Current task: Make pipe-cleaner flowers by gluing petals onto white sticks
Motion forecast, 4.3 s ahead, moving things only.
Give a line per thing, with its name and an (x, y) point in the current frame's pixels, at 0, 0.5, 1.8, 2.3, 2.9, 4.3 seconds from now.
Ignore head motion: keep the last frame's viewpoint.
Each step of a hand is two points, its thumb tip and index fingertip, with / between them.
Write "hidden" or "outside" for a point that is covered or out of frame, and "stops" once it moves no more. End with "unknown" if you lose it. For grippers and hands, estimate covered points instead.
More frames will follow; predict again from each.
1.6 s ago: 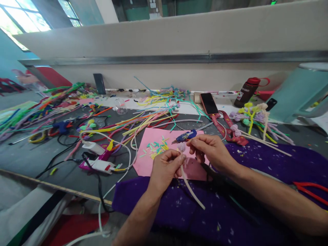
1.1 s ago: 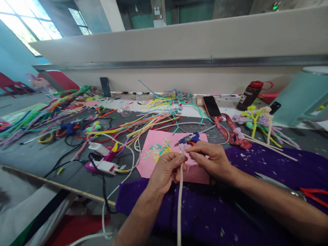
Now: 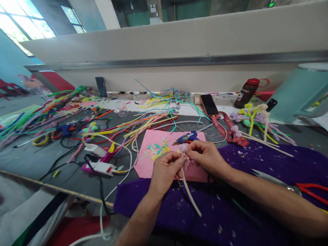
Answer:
pink pipe-cleaner flower with white stem: (184, 178) (183, 178) (183, 178) (190, 177) (189, 178) (180, 186)
left hand: (186, 158)/(184, 162) (186, 157)/(184, 162) (178, 152)/(181, 155) (180, 153)/(180, 149) (177, 151)/(179, 155) (186, 158)/(184, 164)
right hand: (186, 153)/(189, 156) (187, 152)/(189, 156) (183, 156)/(187, 163) (180, 159)/(185, 167) (178, 163)/(183, 170) (189, 152)/(186, 153)

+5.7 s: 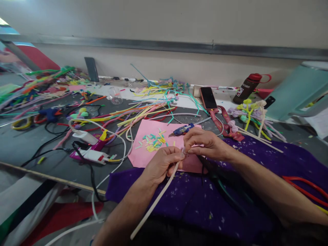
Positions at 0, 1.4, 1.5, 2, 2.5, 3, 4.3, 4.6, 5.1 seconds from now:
pink pipe-cleaner flower with white stem: (168, 183) (169, 179) (170, 179) (167, 175) (169, 172) (163, 176) (171, 161) (178, 163) (183, 166)
left hand: (185, 155)/(181, 162) (186, 154)/(181, 158) (186, 153)/(182, 157) (181, 149)/(178, 153) (182, 151)/(179, 156) (184, 154)/(182, 161) (177, 145)/(178, 147) (177, 145)/(181, 146) (173, 145)/(176, 143)
right hand: (189, 153)/(186, 155) (186, 147)/(186, 149) (186, 148)/(186, 149) (195, 137)/(186, 132) (183, 158)/(176, 140) (185, 161)/(183, 154) (180, 147)/(185, 152) (176, 154)/(177, 159) (176, 157)/(179, 162)

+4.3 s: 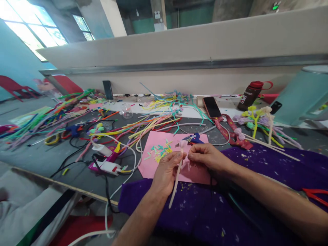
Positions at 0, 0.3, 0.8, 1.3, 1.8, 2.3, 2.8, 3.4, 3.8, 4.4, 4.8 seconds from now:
pink pipe-cleaner flower with white stem: (178, 171) (185, 173) (190, 176) (191, 178) (194, 181) (194, 181) (194, 183) (191, 180) (192, 178) (191, 179) (195, 180)
left hand: (183, 155)/(185, 156) (184, 155)/(187, 155) (180, 155)/(183, 153) (181, 155)/(181, 155) (186, 160)/(186, 154) (183, 157)/(184, 154) (183, 156)/(182, 158) (185, 161)/(184, 162) (186, 161)/(185, 159) (182, 158)/(183, 161) (182, 157)/(183, 159)
right hand: (187, 157)/(191, 161) (183, 163)/(184, 168) (183, 166)/(186, 171) (182, 167)/(188, 173) (183, 161)/(184, 170) (183, 160)/(186, 169) (182, 163)/(187, 174) (182, 167)/(184, 170) (184, 165)/(185, 174) (183, 166)/(183, 174) (183, 163)/(185, 169)

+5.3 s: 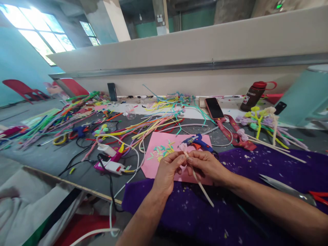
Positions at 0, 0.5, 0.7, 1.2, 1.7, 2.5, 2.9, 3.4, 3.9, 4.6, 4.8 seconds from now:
pink pipe-cleaner flower with white stem: (194, 174) (194, 176) (192, 177) (190, 181) (189, 182) (189, 174) (195, 176) outside outside outside outside
left hand: (185, 157)/(188, 155) (185, 157)/(186, 161) (184, 156)/(186, 158) (189, 161)/(190, 165) (190, 162)/(191, 166) (182, 155)/(183, 156) (181, 158)/(187, 161) (199, 216)/(203, 211) outside outside outside
right hand: (187, 158)/(188, 167) (186, 162)/(188, 171) (188, 159)/(190, 166) (192, 152)/(192, 151) (191, 153)/(192, 154) (193, 149)/(192, 156) (188, 162)/(192, 169) (206, 235)/(212, 243) outside outside outside

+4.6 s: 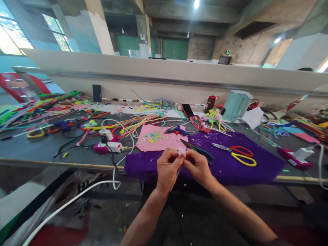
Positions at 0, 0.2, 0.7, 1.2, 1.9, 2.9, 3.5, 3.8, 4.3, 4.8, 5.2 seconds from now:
pink pipe-cleaner flower with white stem: (181, 159) (185, 167) (195, 171) (194, 172) (191, 166) (188, 170) (187, 169) (177, 170) (187, 169) (183, 158) (183, 159)
left hand: (184, 156)/(183, 159) (187, 160)/(184, 155) (191, 159)/(189, 160) (187, 161)/(187, 165) (189, 161)/(189, 161) (187, 163)/(187, 161) (186, 163)/(185, 162) (175, 158)/(172, 157) (182, 153)/(182, 154) (182, 157)/(181, 156) (183, 156)/(181, 156)
right hand: (182, 161)/(183, 161) (185, 160)/(186, 162) (191, 162)/(191, 165) (190, 165)/(189, 168) (196, 160)/(195, 160) (191, 160)/(191, 160) (193, 161)/(192, 159) (213, 158)/(212, 158) (218, 167)/(216, 168) (185, 158)/(182, 163) (185, 160)/(183, 166)

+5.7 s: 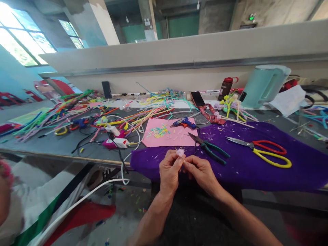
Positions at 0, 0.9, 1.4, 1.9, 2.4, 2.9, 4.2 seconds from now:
pink pipe-cleaner flower with white stem: (183, 159) (189, 170) (189, 171) (193, 174) (190, 173) (192, 175) (192, 177)

